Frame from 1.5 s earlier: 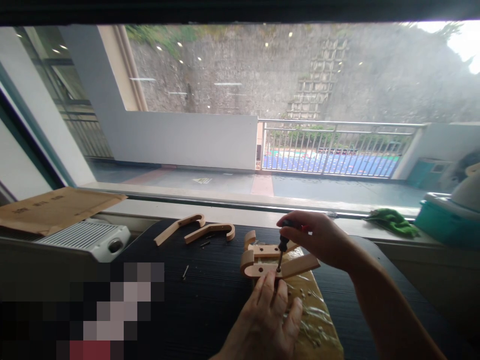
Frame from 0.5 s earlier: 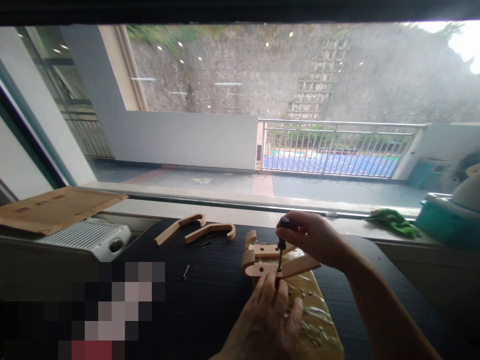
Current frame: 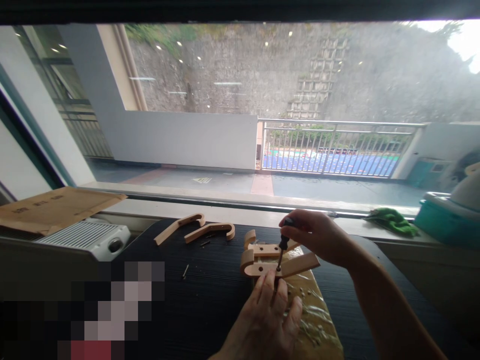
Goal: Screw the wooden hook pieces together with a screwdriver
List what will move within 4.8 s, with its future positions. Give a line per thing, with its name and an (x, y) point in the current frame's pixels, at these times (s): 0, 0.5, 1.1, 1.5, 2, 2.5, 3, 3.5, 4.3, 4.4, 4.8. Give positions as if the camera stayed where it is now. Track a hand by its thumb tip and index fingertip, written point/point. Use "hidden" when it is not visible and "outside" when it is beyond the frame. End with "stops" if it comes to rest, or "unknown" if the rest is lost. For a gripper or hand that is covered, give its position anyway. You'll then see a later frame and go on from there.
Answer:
left hand: (291, 318)/(299, 299) (291, 319)/(299, 301) (290, 317)/(300, 301) (291, 318)/(299, 299) (292, 316)/(299, 300) (293, 319)/(299, 299) (290, 318)/(298, 299) (289, 318)/(299, 300) (295, 323)/(301, 298) (297, 327)/(301, 298) outside/(298, 298)
right hand: (281, 231)/(282, 232) (283, 232)/(277, 231) (279, 231)/(285, 234) (279, 229)/(279, 233) (281, 229)/(279, 228) (277, 230)/(285, 233) (279, 233)/(281, 238) (281, 229)/(281, 229) (285, 238)/(284, 241) (281, 238)/(283, 241) (284, 245)/(284, 246)

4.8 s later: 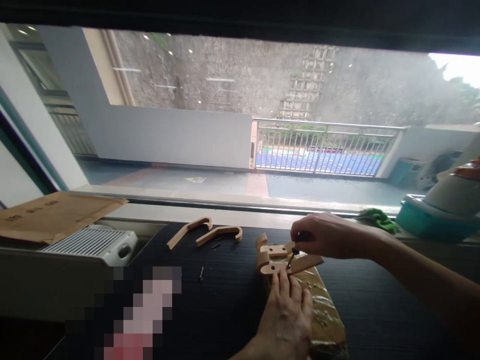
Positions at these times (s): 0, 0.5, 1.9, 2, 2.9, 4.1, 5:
left hand: (319, 348)/(307, 290) (307, 299)/(299, 289) (328, 343)/(308, 287) (330, 352)/(309, 288) (328, 350)/(309, 287) outside/(308, 288) outside/(308, 288)
right hand: (298, 247)/(297, 248) (299, 242)/(302, 245) (297, 239)/(296, 244) (297, 238)/(296, 243) (294, 236)/(298, 240) (295, 236)/(299, 241) (297, 239)/(294, 242)

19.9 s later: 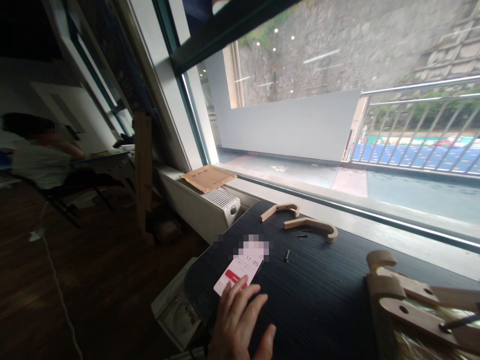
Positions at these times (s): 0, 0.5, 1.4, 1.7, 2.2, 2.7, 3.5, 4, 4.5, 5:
black-handled screwdriver: hidden outside outside outside outside (471, 295) (479, 300) outside outside outside
wooden hook piece: (433, 324) (433, 324) (442, 322) (440, 318) (459, 326) (445, 316) (431, 312) (432, 314) (435, 314) (439, 318)
left hand: (265, 321)/(267, 297) outside (407, 333)/(395, 319) (410, 312)/(400, 293) (420, 298)/(424, 290) outside/(454, 345) outside outside outside outside

